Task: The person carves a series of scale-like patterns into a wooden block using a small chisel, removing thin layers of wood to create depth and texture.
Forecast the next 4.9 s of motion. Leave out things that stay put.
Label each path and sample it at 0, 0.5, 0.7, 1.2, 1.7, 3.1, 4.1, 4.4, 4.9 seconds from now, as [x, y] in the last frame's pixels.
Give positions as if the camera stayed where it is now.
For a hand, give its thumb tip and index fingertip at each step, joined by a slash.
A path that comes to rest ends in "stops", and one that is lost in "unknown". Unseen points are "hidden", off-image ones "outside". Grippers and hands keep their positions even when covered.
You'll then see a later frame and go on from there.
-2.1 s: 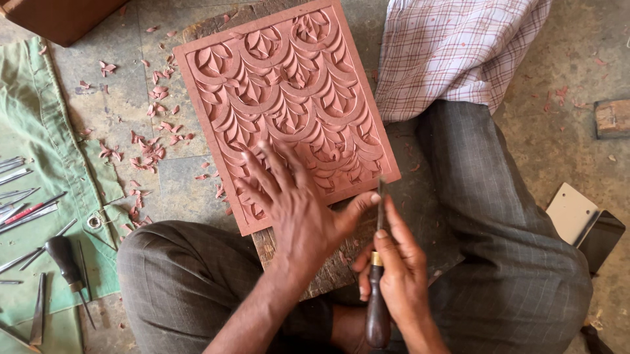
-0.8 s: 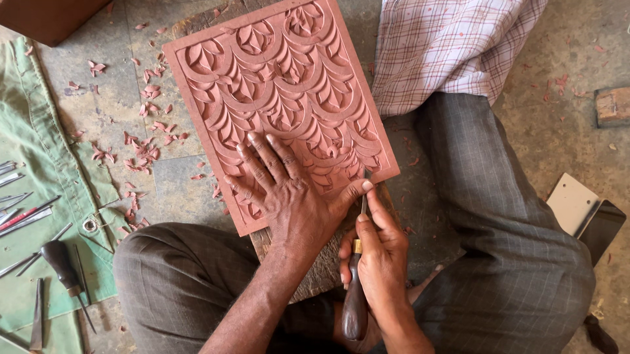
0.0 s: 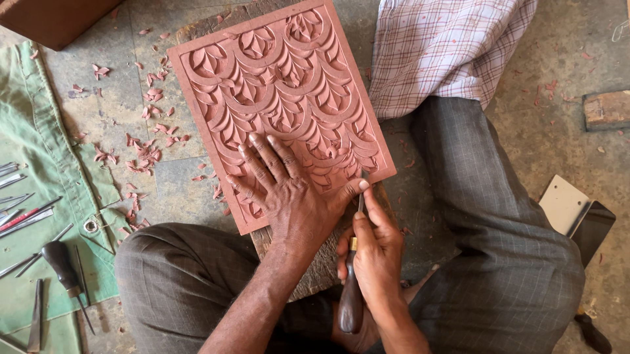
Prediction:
chisel with dark wooden handle and brass ferrule: [353, 246] [359, 249] [361, 250] [352, 243] [354, 244] [337, 231] [350, 224] [383, 244] [358, 253]
left hand: [366, 185]/[267, 140] [368, 189]/[267, 137] [367, 188]/[268, 140] [361, 179]/[267, 137] [361, 181]/[268, 136] [357, 176]/[260, 127] [347, 168]/[257, 119] [362, 167]/[305, 76] [362, 195]/[263, 134]
right hand: [357, 213]/[362, 182] [361, 216]/[362, 184] [362, 216]/[361, 184] [356, 209]/[360, 179] [357, 211]/[361, 177] [344, 194]/[344, 165] [361, 184]/[364, 161] [390, 213]/[405, 177] [363, 221]/[365, 189]

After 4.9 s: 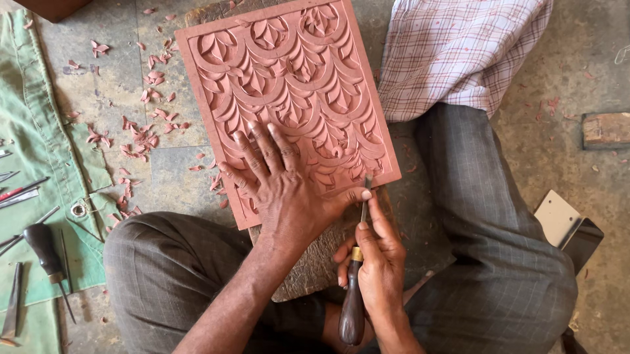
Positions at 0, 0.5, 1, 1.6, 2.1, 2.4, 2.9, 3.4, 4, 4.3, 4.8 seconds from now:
chisel with dark wooden handle and brass ferrule: [356, 256] [349, 247] [361, 258] [430, 229] [437, 221] [434, 219] [427, 225] [425, 221] [424, 224] [430, 213] [428, 223]
left hand: [365, 197]/[267, 129] [363, 186]/[266, 128] [368, 197]/[269, 128] [372, 189]/[270, 140] [373, 187]/[269, 140] [370, 181]/[270, 138] stops
right hand: [363, 224]/[367, 192] [356, 213]/[364, 181] [364, 229]/[374, 192] [409, 224]/[383, 181] [414, 215]/[382, 176] [408, 211]/[378, 171] [405, 218]/[380, 176] [404, 214]/[375, 170] [404, 217]/[377, 171] [405, 203]/[377, 166] [405, 209]/[376, 172]

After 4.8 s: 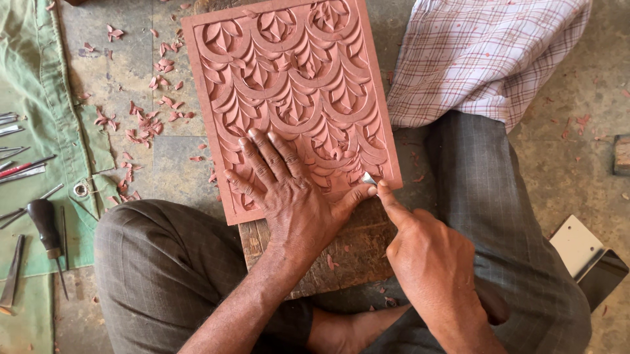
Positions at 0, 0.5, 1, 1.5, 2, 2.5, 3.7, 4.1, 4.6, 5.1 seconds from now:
chisel with dark wooden handle and brass ferrule: [433, 246] [458, 216] [380, 269] [359, 265] [355, 263] [351, 261] [348, 254] [356, 259] [336, 245] [330, 237]
left hand: [373, 192]/[269, 138] [372, 192]/[267, 137] [354, 168]/[258, 114] [372, 201]/[271, 126] [370, 194]/[268, 124] [368, 193]/[270, 126] [367, 192]/[273, 124] [367, 191]/[271, 124] [361, 185]/[271, 125] [358, 188]/[274, 114]
right hand: [409, 227]/[382, 185] [428, 205]/[397, 176] [386, 236]/[373, 222] [369, 232]/[372, 196] [363, 226]/[370, 192] [360, 225]/[370, 191] [359, 217]/[370, 186] [362, 221]/[370, 187] [352, 208]/[363, 174] [349, 204]/[367, 176]

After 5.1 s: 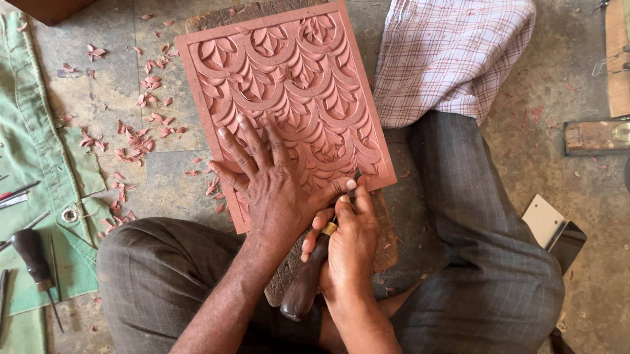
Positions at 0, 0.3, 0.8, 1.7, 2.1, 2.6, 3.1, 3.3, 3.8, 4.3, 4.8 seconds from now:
chisel with dark wooden handle and brass ferrule: [328, 232] [329, 232] [392, 270] [414, 236] [422, 231] [428, 225] [439, 206] [442, 201] [431, 217] [442, 184] [407, 240]
left hand: [349, 183]/[264, 120] [348, 183]/[267, 120] [378, 224]/[359, 164] [364, 234]/[370, 197] [364, 233]/[370, 195] [363, 234]/[369, 192] [366, 232]/[368, 189] [366, 232]/[368, 189] [367, 230]/[366, 189] [362, 229]/[365, 205] [370, 243]/[347, 249]
right hand: [344, 199]/[356, 172] [344, 200]/[359, 172] [398, 244]/[395, 221] [399, 232]/[379, 190] [405, 223]/[382, 189] [409, 219]/[383, 184] [421, 204]/[385, 174] [422, 198]/[385, 174] [412, 212]/[385, 180] [422, 183]/[387, 168] [404, 217]/[388, 205]

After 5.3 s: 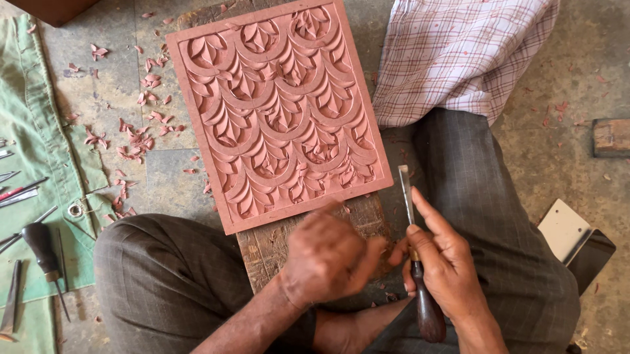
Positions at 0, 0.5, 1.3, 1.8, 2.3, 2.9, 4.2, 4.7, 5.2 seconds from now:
chisel with dark wooden handle and brass ferrule: [415, 254] [396, 258] [389, 254] [373, 252] [396, 260] [400, 256] [391, 252] [392, 250] [342, 240]
left hand: [390, 280]/[364, 201] [374, 196]/[264, 144] [374, 193]/[264, 142] [366, 184]/[266, 142] [373, 194]/[263, 141] [374, 191]/[262, 140] [368, 187]/[261, 138] [368, 186]/[263, 138] [354, 172]/[261, 137]
right hand: [412, 231]/[411, 189] [386, 236]/[378, 197] [379, 229]/[372, 194] [367, 220]/[367, 186] [384, 232]/[377, 196] [386, 227]/[375, 193] [378, 220]/[370, 189] [377, 217]/[369, 188] [350, 207]/[355, 172]

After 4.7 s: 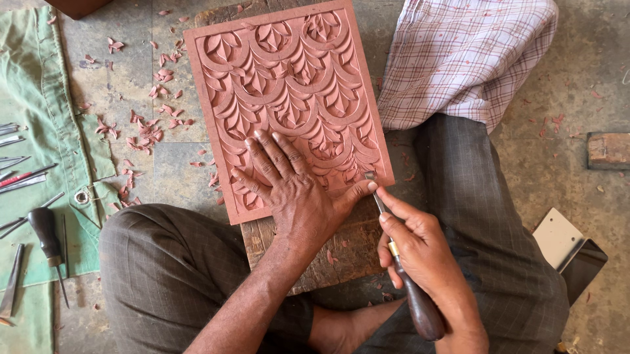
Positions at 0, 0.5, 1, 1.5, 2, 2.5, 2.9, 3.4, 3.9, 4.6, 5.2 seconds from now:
chisel with dark wooden handle and brass ferrule: [395, 251] [346, 240] [383, 251] [382, 250] [340, 237] [362, 245] [369, 244] [334, 230] [351, 237] [332, 223] [395, 254]
left hand: [373, 187]/[273, 137] [360, 173]/[272, 137] [369, 186]/[275, 136] [369, 184]/[275, 136] [359, 174]/[274, 134] [365, 180]/[270, 121] [365, 183]/[271, 119] [357, 168]/[271, 116] [360, 175]/[269, 118] [346, 161]/[268, 115] [370, 153]/[319, 59]
right hand: [381, 218]/[373, 190] [355, 207]/[360, 174] [375, 217]/[371, 187] [373, 215]/[368, 184] [352, 200]/[362, 170] [363, 209]/[366, 178] [367, 207]/[365, 177] [347, 193]/[358, 162] [357, 198]/[361, 168] [344, 187]/[360, 160] [400, 221]/[413, 186]

